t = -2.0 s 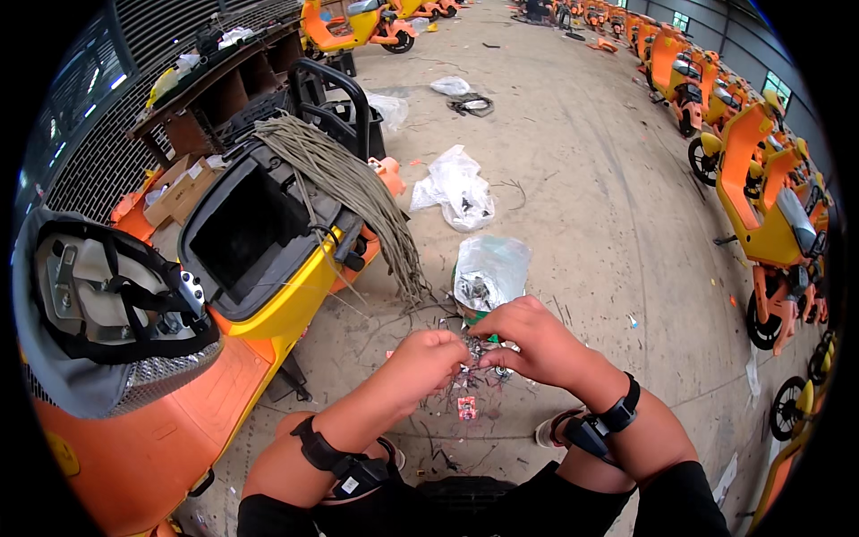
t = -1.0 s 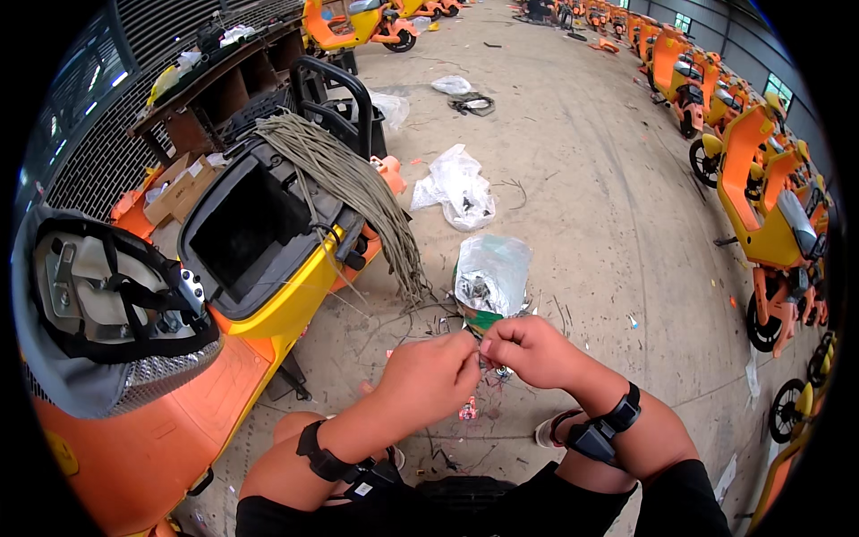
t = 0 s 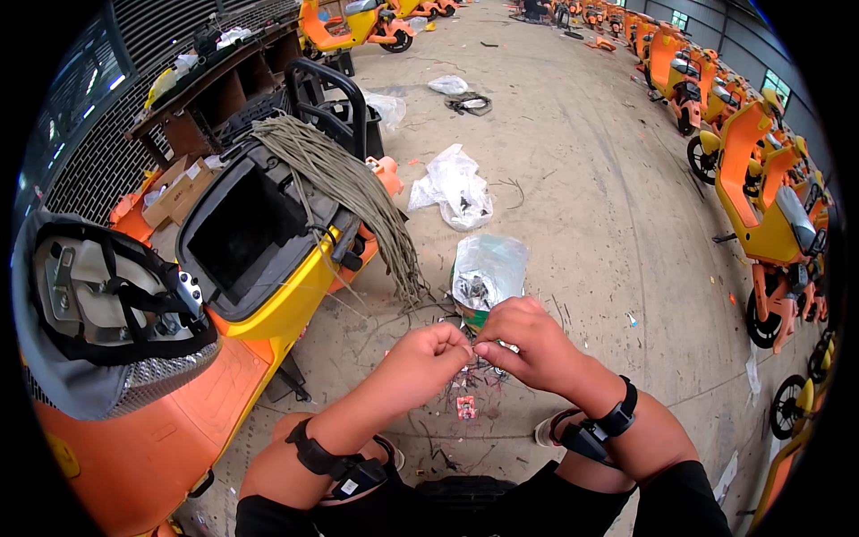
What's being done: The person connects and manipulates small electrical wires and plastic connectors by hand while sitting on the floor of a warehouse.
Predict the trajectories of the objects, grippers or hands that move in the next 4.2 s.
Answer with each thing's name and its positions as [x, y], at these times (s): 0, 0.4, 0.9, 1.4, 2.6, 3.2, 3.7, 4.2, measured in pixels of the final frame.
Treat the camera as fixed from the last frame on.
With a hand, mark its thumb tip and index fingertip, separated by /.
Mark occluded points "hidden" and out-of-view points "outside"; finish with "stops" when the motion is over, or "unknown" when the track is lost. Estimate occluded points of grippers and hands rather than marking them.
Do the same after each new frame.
short thin wire: [474, 352] [480, 349] [466, 353] [474, 350] [468, 331] [473, 340] [472, 340] [471, 348]
left hand: [470, 350]/[469, 355] [472, 359]/[466, 352] [461, 348]/[460, 357] [468, 349]/[470, 357] [459, 338]/[459, 341] [470, 346]/[471, 350] stops

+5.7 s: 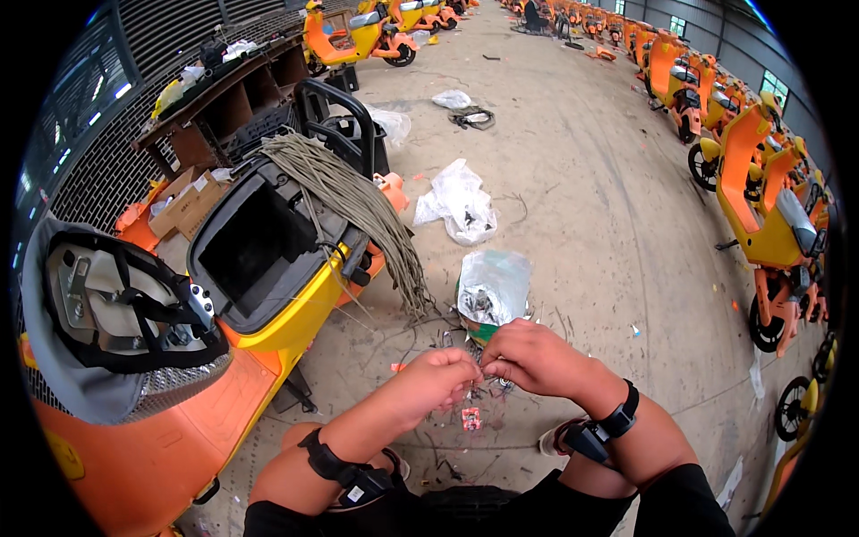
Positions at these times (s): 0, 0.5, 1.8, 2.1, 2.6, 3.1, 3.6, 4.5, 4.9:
left hand: [477, 370]/[478, 380] [476, 376]/[470, 369] [475, 373]/[467, 369] [481, 390]/[472, 385] [468, 362]/[472, 369] [477, 372]/[470, 368] [471, 360]/[474, 367] [475, 381]/[467, 377] [466, 363]/[463, 368]
right hand: [488, 373]/[489, 365] [484, 358]/[497, 373] [484, 361]/[493, 366] [492, 374]/[494, 385] [490, 370]/[490, 355] [493, 372]/[496, 366] [493, 364]/[494, 354] [498, 376]/[497, 379] [487, 372]/[483, 344]

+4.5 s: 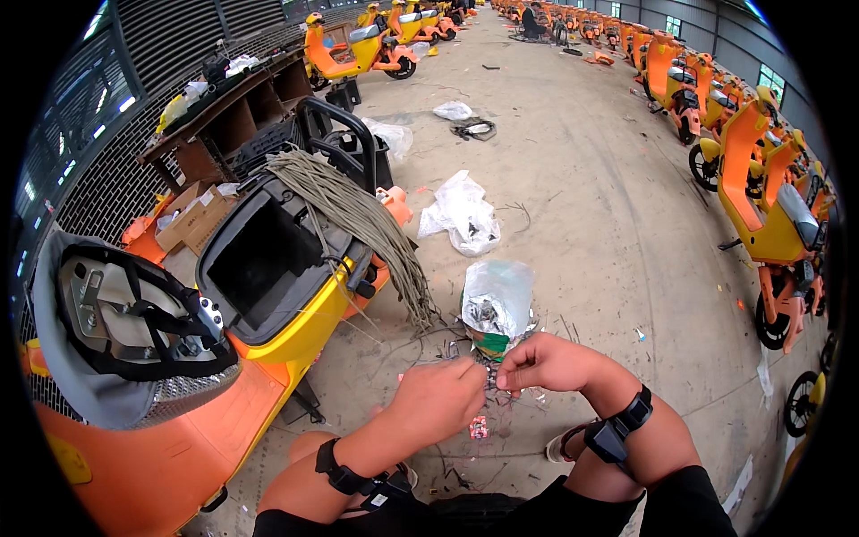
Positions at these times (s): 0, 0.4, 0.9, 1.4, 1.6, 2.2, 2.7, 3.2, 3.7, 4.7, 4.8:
left hand: [479, 389]/[470, 385] [469, 372]/[466, 376] [469, 369]/[474, 372] [473, 379]/[466, 376] [475, 384]/[470, 378] [471, 377]/[464, 376] [475, 383]/[470, 382] [473, 382]/[467, 379] [489, 402]/[483, 397] [472, 373]/[471, 379] [471, 376]/[467, 377]
right hand: [501, 383]/[501, 386] [490, 380]/[485, 353] [492, 366]/[489, 357] [493, 371]/[489, 363] [495, 372]/[491, 368] [486, 376]/[489, 365] [491, 375]/[496, 366] [488, 378]/[491, 372] [496, 387]/[497, 393] [489, 372]/[489, 363] [490, 375]/[489, 367]

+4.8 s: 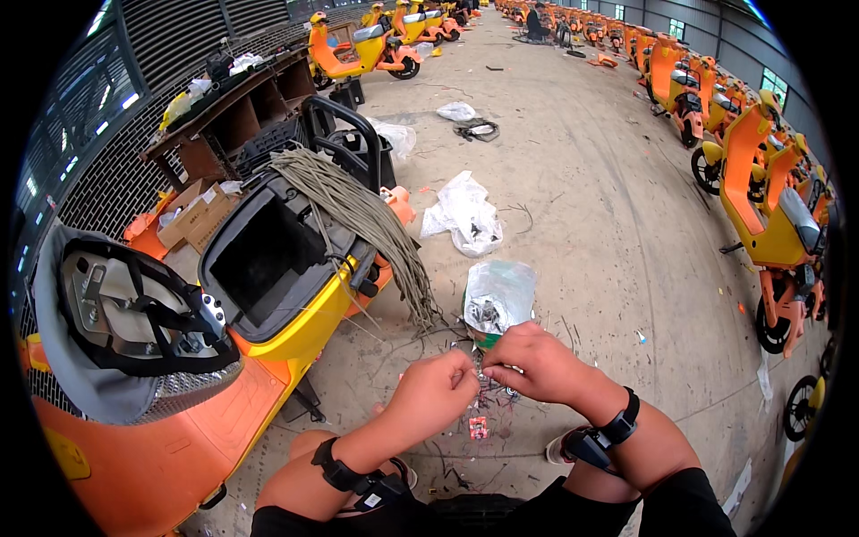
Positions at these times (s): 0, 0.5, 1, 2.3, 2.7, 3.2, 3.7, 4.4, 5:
left hand: [471, 376]/[468, 377] [478, 393]/[471, 389] [472, 374]/[474, 380] [472, 375]/[472, 381] [473, 379]/[471, 381] [472, 384]/[466, 379] [468, 377]/[461, 379] [472, 384]/[468, 384] [470, 376]/[470, 381]

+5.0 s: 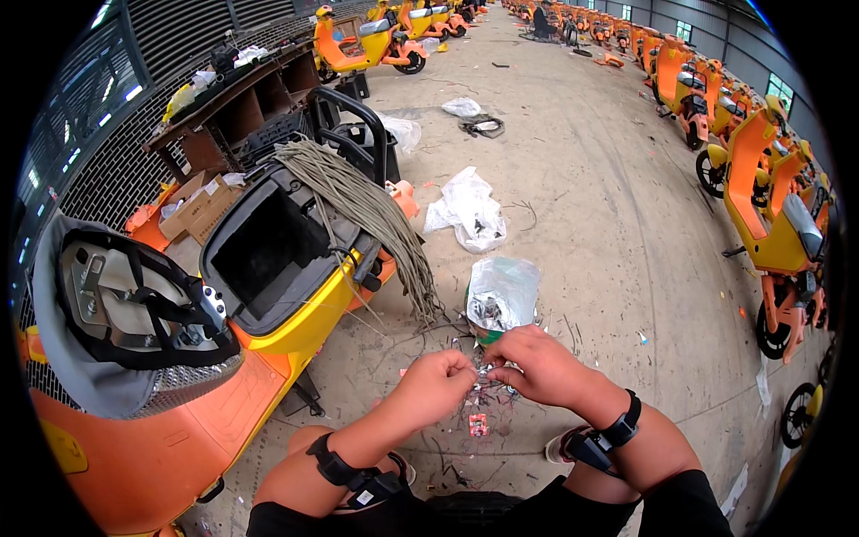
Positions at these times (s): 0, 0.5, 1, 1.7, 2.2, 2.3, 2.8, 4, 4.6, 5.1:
left hand: [474, 373]/[474, 377] [479, 373]/[481, 380] [476, 388]/[473, 386] [482, 396]/[473, 391] [477, 376]/[478, 380] stops
right hand: [493, 378]/[491, 363] [498, 372]/[499, 365] [496, 378]/[496, 374] [497, 388]/[498, 379] [495, 373]/[495, 359] [496, 371]/[497, 360] [498, 373]/[499, 369] [497, 374]/[495, 367] [493, 372]/[495, 365] [494, 372]/[491, 361]

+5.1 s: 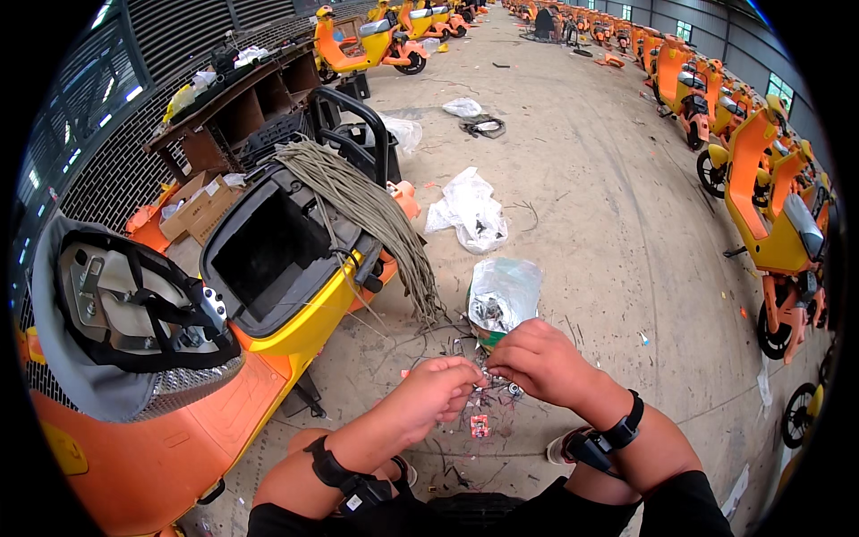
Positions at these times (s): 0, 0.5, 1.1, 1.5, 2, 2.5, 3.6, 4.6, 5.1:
short thin wire: [486, 375] [484, 373] [488, 411] [491, 403] [487, 409] [491, 402] [501, 401] [494, 401] [482, 385]
left hand: [477, 375]/[481, 382] [477, 379]/[481, 386] [483, 428]/[472, 421] [484, 410]/[486, 415] [478, 414]/[476, 421] [485, 408]/[486, 412] [489, 415]/[483, 407] [490, 412]/[478, 410] [480, 397]/[472, 396]
right hand: [497, 374]/[494, 363] [502, 365]/[493, 362] [495, 418]/[489, 404] [503, 407]/[498, 394] [500, 412]/[496, 404] [507, 408]/[498, 396] [504, 407]/[507, 402] [500, 407]/[500, 402] [490, 391]/[489, 384]

